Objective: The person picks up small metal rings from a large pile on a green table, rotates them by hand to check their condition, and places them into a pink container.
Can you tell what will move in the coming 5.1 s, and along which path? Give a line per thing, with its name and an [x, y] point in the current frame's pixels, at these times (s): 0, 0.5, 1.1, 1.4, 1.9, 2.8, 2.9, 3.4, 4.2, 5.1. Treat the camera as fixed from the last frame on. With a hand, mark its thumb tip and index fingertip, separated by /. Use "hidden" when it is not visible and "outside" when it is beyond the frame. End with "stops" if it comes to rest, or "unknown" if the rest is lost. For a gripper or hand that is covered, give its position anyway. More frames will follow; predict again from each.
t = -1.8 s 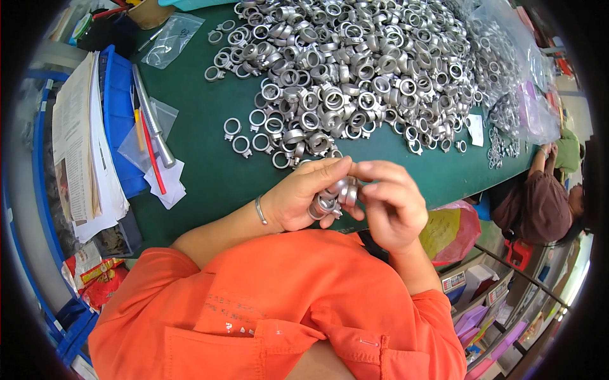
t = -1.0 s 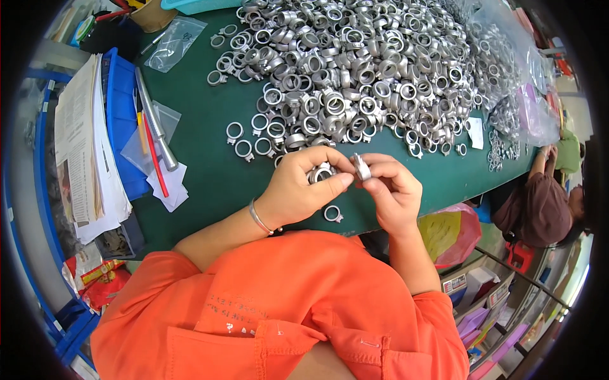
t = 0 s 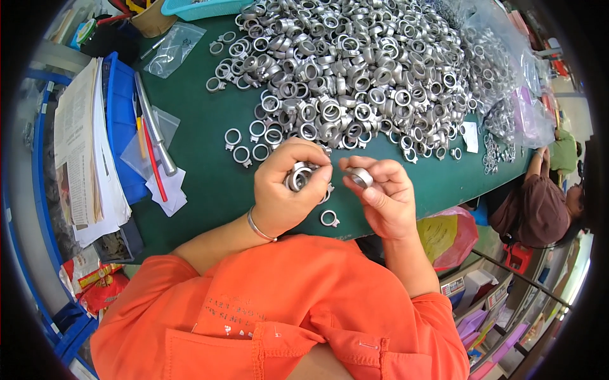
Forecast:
bunch of metal rings: [300, 177] [383, 197] hidden hidden hidden hidden hidden hidden hidden hidden
silver metal ring: [329, 218] [329, 218] [329, 218] [329, 218] [367, 191] [366, 186] [355, 181] hidden hidden hidden
silver metal ring: hidden hidden hidden hidden hidden hidden hidden [342, 181] [367, 177] hidden
left hand: [325, 170]/[321, 162] [331, 190]/[335, 184] [306, 165]/[314, 160] [319, 170]/[321, 162] [343, 186]/[343, 181] [350, 195]/[355, 183] [351, 190]/[357, 162] [331, 160]/[330, 155] [344, 178]/[344, 170] [345, 178]/[341, 178]
right hand: [368, 188]/[370, 167] [406, 173]/[388, 172] [416, 229]/[410, 226] [424, 203]/[424, 205] [359, 199]/[368, 195] [362, 195]/[375, 175] [356, 193]/[365, 180] [340, 193]/[350, 188] [368, 193]/[388, 168] [354, 194]/[358, 186]

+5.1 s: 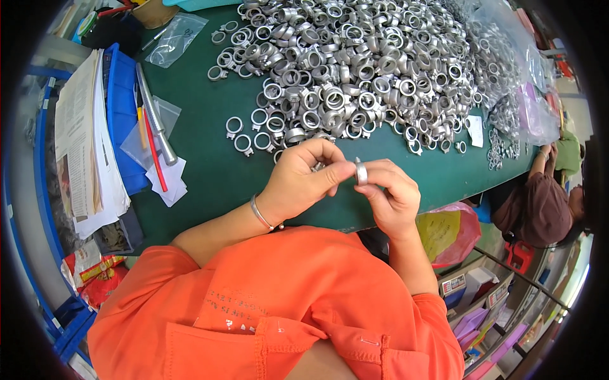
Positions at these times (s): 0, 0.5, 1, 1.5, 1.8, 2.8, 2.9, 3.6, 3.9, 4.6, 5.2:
bunch of metal rings: [318, 168] [323, 179] [306, 168] [322, 176] [327, 183] [326, 188] [320, 178] [324, 171] [323, 174] [330, 178] [320, 164]
silver metal ring: hidden hidden [330, 161] [359, 168] [362, 170] [348, 172] hidden hidden hidden hidden hidden
silver metal ring: hidden hidden hidden hidden hidden hidden hidden hidden hidden [383, 86] [356, 156]
left hand: [347, 168]/[343, 168] [352, 183]/[354, 174] [310, 135]/[315, 141] [352, 180]/[351, 174] [352, 187]/[353, 178] [347, 160]/[356, 160] [343, 163]/[346, 163] [351, 178]/[352, 171] [351, 179]/[353, 172] [345, 175]/[354, 160] [345, 163]/[348, 162]
right hand: [356, 185]/[360, 177] [368, 179]/[372, 158] [343, 174]/[343, 163] [358, 177]/[363, 174] [368, 177]/[370, 158] [345, 197]/[358, 184] [375, 153]/[380, 146] [364, 168]/[377, 151] [388, 163]/[363, 149] [390, 100]/[392, 91] [353, 170]/[359, 160]

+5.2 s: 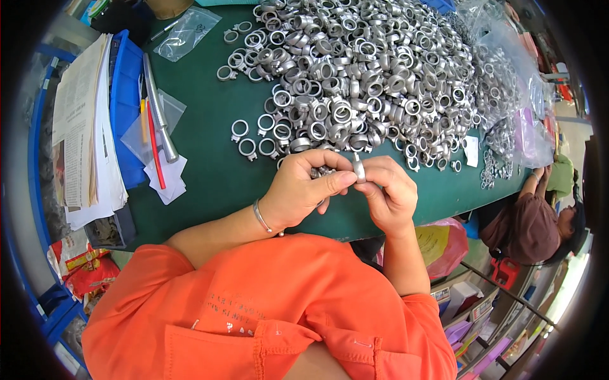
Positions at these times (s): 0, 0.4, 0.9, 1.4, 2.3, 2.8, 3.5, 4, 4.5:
bunch of metal rings: [323, 174] [326, 182] [324, 176] [324, 197] [325, 176] [324, 200] [329, 186] [321, 175] [442, 241]
silver metal ring: hidden hidden hidden [374, 140] [367, 179] hidden hidden hidden hidden
silver metal ring: hidden hidden hidden hidden hidden [358, 141] [366, 184] [371, 176] hidden
left hand: [348, 175]/[350, 174] [352, 189]/[353, 181] [348, 177]/[351, 174] [341, 169]/[343, 175] [344, 183]/[346, 167] [343, 180]/[348, 184] [354, 194]/[356, 191] [349, 174]/[346, 165] [323, 150]/[330, 136]
right hand: [354, 182]/[361, 174] [374, 169]/[369, 156] [365, 181]/[378, 175] [373, 146]/[382, 146] [371, 192]/[378, 171] [365, 147]/[369, 136] [372, 182]/[377, 174] [380, 188]/[384, 171] [458, 239]/[456, 228]

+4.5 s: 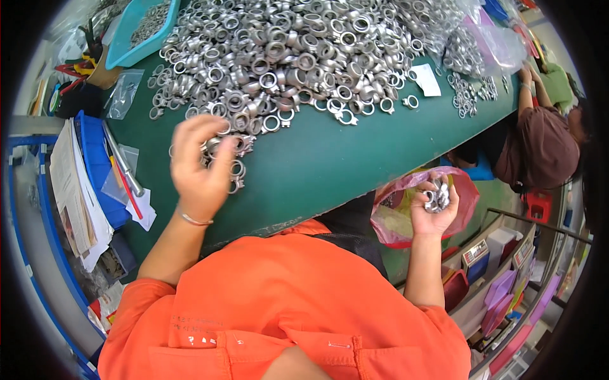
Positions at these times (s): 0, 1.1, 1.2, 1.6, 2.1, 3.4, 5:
silver metal ring: hidden [292, 143] [292, 143] [289, 150] [292, 161] [264, 168] [246, 184]
left hand: [229, 140]/[223, 125] [267, 149]/[251, 111] [247, 150]/[239, 128] [278, 163]/[282, 156] [282, 177]/[281, 168] [256, 149]/[280, 152] [274, 184]/[277, 169]
right hand: [455, 188]/[448, 176] [329, 127]/[328, 120] [315, 132]/[316, 125] [297, 157]/[297, 154] [291, 176]/[290, 149] [273, 178]/[267, 166] [287, 182]/[287, 161]

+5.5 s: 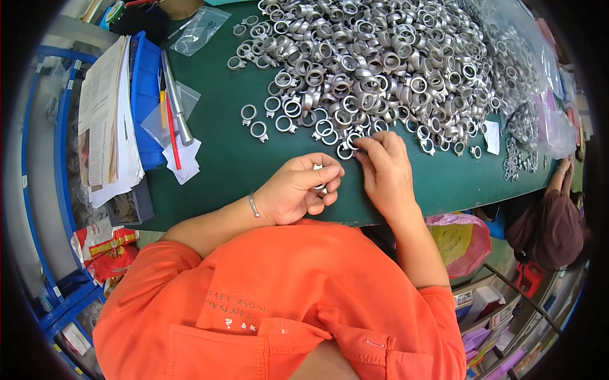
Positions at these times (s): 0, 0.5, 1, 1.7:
silver metal ring: [355, 142] [350, 163] [360, 171] [358, 173]
right hand: [368, 151]/[365, 142] [360, 176]/[366, 156] [357, 186]/[386, 162] [355, 189]/[378, 170]

